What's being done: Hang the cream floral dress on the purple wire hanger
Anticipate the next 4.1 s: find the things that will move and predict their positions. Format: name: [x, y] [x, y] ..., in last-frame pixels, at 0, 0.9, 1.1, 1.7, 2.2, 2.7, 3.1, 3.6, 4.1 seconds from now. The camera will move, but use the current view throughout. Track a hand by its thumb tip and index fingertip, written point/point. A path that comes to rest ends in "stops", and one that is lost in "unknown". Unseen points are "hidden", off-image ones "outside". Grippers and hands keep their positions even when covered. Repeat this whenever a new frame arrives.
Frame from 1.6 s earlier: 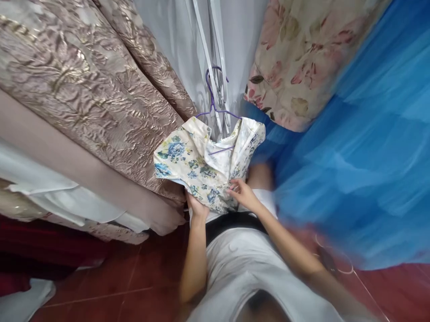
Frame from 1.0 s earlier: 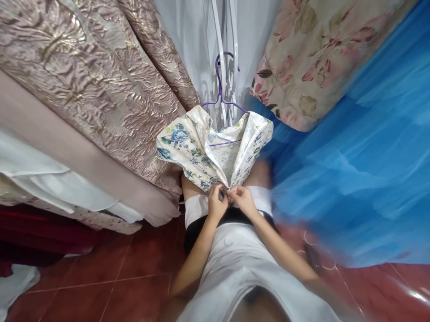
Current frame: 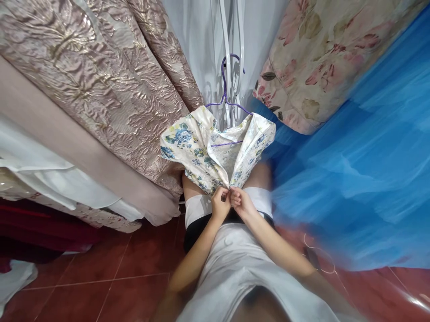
cream floral dress: [216, 157] [217, 150] [221, 158] [215, 157] [228, 163] [233, 190] [252, 179] [240, 168] [219, 156]
left hand: [228, 192]/[228, 196] [229, 189]/[227, 192] [216, 142]/[217, 132] [166, 99]/[167, 104] [182, 158]/[183, 157] [241, 171]/[240, 171] [226, 187]/[221, 186] [209, 176]/[206, 178] [162, 130]/[165, 128]
right hand: [231, 187]/[235, 191] [229, 118]/[234, 125] [230, 121]/[234, 129] [228, 162]/[233, 172] [232, 185]/[233, 190] [234, 187]/[234, 187] [284, 151]/[282, 159] [246, 107]/[252, 112] [243, 123]/[251, 127]

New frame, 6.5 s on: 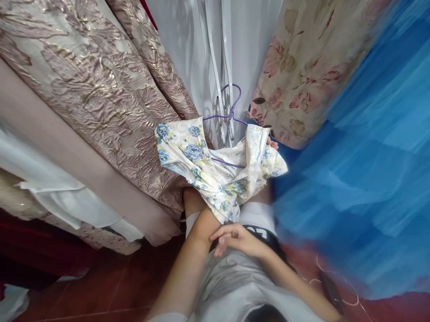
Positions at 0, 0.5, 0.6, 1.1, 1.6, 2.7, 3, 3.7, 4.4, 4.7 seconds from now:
cream floral dress: hidden hidden [216, 183] [223, 174] [231, 173] [226, 174] [228, 171] [226, 176] [227, 177] [227, 172]
right hand: [218, 241]/[209, 242] [223, 231]/[219, 237] [230, 216]/[228, 223] [221, 192]/[222, 192] [231, 196]/[233, 202] [228, 138]/[229, 150] [231, 140]/[230, 150] [226, 159]/[231, 167] [227, 158]/[232, 165] [235, 175]/[238, 180]

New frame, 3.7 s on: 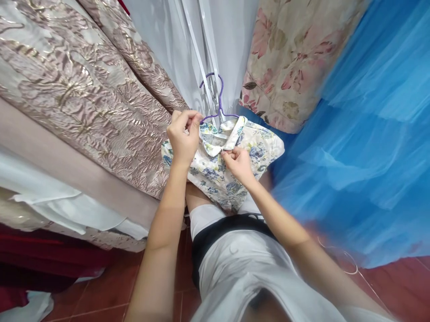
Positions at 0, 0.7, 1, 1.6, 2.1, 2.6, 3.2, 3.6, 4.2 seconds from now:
cream floral dress: [222, 168] [223, 169] [223, 163] [241, 169] [257, 190] [255, 219] [240, 181] [230, 165] [226, 164]
left hand: [201, 117]/[203, 121] [217, 124]/[216, 129] [188, 115]/[179, 127] [208, 168]/[209, 177] [253, 187]/[244, 195] [251, 218]/[254, 217] [203, 190]/[197, 190] [176, 175]/[177, 173] unknown
right hand: [221, 151]/[227, 158] [221, 149]/[227, 156] [231, 167]/[234, 171] [233, 196]/[236, 198] [246, 212]/[239, 204] [263, 219]/[268, 217] [278, 138]/[278, 140] [245, 120]/[249, 120] [250, 122]/[252, 123]

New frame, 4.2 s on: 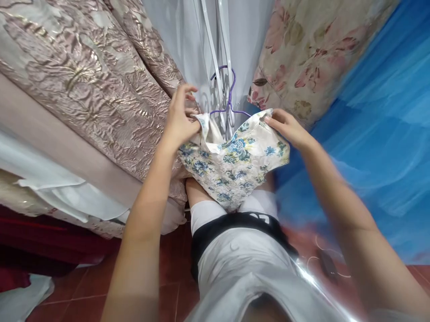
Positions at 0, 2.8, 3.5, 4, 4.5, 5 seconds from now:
cream floral dress: [232, 161] [213, 167] [218, 162] [219, 163] [219, 158] [221, 163]
right hand: [260, 119]/[261, 121] [225, 183]/[229, 184] [227, 185]/[231, 189] [227, 152]/[230, 160] [221, 126]/[224, 134] [220, 126]/[225, 138]

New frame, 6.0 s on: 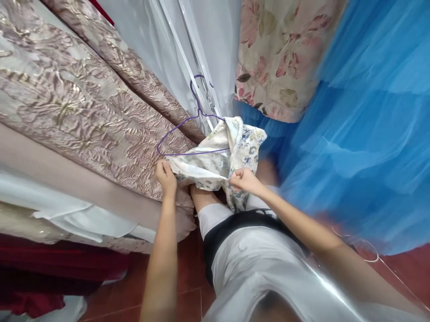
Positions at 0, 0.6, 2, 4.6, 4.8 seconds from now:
cream floral dress: [225, 161] [241, 197] [219, 157] [222, 167] [226, 166]
left hand: [164, 162]/[170, 166] [234, 179]/[241, 177] [169, 124]/[168, 126] unknown
right hand: [229, 182]/[233, 185] [230, 193]/[234, 192] [236, 123]/[239, 122] [229, 186]/[228, 183] [227, 181]/[231, 183]

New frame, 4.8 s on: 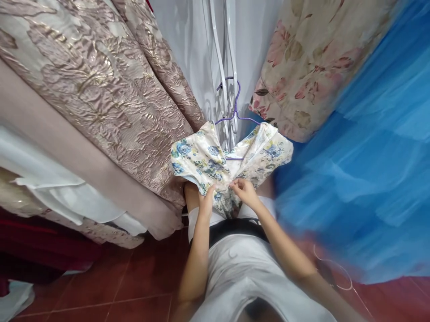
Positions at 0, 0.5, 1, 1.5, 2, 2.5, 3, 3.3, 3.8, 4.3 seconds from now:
cream floral dress: [230, 170] [232, 166] [228, 166] [235, 170] [233, 161] [243, 160] [262, 153] [259, 154] [257, 193] [265, 212]
left hand: [213, 184]/[205, 175] [235, 194]/[236, 193] [243, 203]/[242, 207] [227, 151]/[227, 144] [190, 119]/[188, 124] [198, 158]/[205, 161] [256, 174]/[253, 176] [253, 170]/[254, 164] [247, 192]/[254, 183] [246, 204]/[242, 205]
right hand: [228, 185]/[231, 188] [233, 187]/[235, 193] [232, 137]/[234, 148] [234, 136]/[237, 146] [233, 169]/[237, 176] [233, 189]/[237, 193] [240, 183]/[240, 170] [258, 165]/[254, 161] [253, 184]/[251, 190] [281, 209]/[275, 212]

